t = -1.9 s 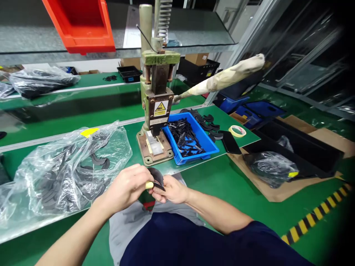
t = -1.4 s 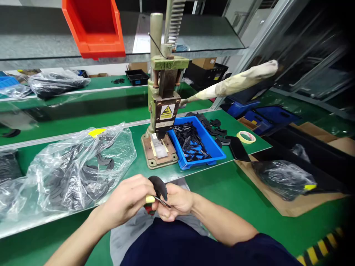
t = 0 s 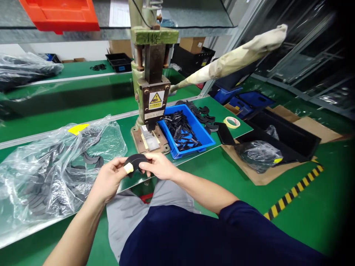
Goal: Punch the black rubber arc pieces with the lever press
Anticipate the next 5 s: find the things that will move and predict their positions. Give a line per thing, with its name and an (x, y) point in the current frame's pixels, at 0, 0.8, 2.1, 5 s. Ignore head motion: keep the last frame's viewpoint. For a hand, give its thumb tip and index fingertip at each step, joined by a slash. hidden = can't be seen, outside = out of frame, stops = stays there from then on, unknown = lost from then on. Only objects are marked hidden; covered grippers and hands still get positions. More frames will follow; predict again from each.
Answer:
black rubber arc piece: (136, 160) (133, 168) (11, 133) (11, 133)
left hand: (135, 167)/(132, 165) (117, 167)/(124, 163) (51, 128)/(47, 126) (135, 170)/(135, 166)
right hand: (138, 165)/(142, 169) (139, 154)/(133, 151) (134, 167)/(138, 174) (176, 142)/(179, 142)

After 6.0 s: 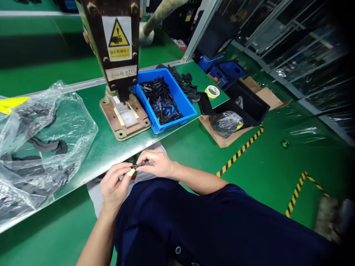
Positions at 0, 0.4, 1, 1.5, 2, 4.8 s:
tape-wrapped press lever: (162, 12) (162, 12) (162, 12) (162, 12) (162, 12) (166, 88)
small black plastic clip: (138, 166) (137, 166) (139, 151) (133, 147) (118, 108) hidden
left hand: (131, 170)/(130, 171) (131, 171)/(131, 171) (128, 171)/(129, 169) (125, 151)/(128, 150) (114, 114)/(118, 112) (118, 113)/(113, 110)
right hand: (136, 171)/(138, 166) (135, 171)/(137, 167) (140, 151)/(135, 153) (144, 143)/(140, 151) (186, 124)/(176, 129) (188, 111)/(186, 110)

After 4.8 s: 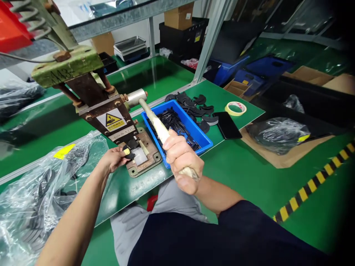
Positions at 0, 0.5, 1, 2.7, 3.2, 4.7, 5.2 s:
left hand: (130, 152)/(126, 152) (131, 153)/(125, 150) (97, 165)/(95, 163) (124, 153)/(120, 148) (133, 150)/(125, 149) (132, 150)/(128, 143) (129, 152)/(124, 151)

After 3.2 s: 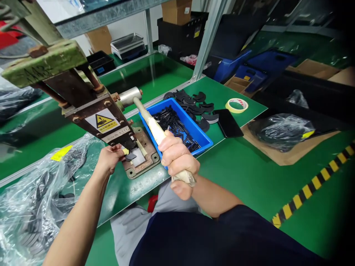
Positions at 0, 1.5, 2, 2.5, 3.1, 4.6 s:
black rubber arc piece: (130, 156) (129, 155) (128, 156) (110, 164) (127, 214) (126, 223)
tape-wrapped press lever: (159, 135) hidden (158, 133) (165, 59) (162, 68) (162, 68)
left hand: (129, 151)/(121, 150) (129, 151)/(125, 144) (126, 153)/(121, 152) (115, 169)/(113, 162) (114, 218)/(123, 216) (108, 241)/(117, 236)

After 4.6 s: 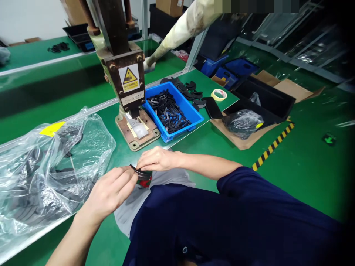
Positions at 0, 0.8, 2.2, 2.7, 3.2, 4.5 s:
black rubber arc piece: (142, 173) (10, 147) outside outside hidden hidden
left hand: (131, 182)/(139, 178) (5, 140)/(1, 145) outside outside (82, 156)/(82, 152) (121, 164)/(120, 156)
right hand: (141, 172)/(135, 172) (141, 172)/(142, 176) (145, 163)/(148, 166) (140, 159)/(148, 165) (163, 117)/(160, 119) (157, 151)/(159, 144)

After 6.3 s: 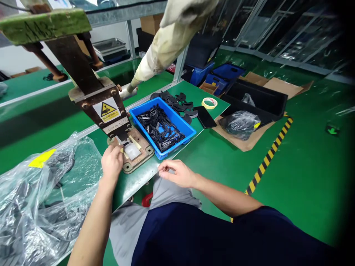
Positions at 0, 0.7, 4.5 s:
tape-wrapped press lever: (161, 48) (172, 107) (162, 123)
left hand: (120, 151)/(124, 147) (120, 154)/(126, 148) (101, 134)/(102, 128)
right hand: (160, 173)/(159, 171) (212, 132)/(164, 129) (175, 157)/(165, 146)

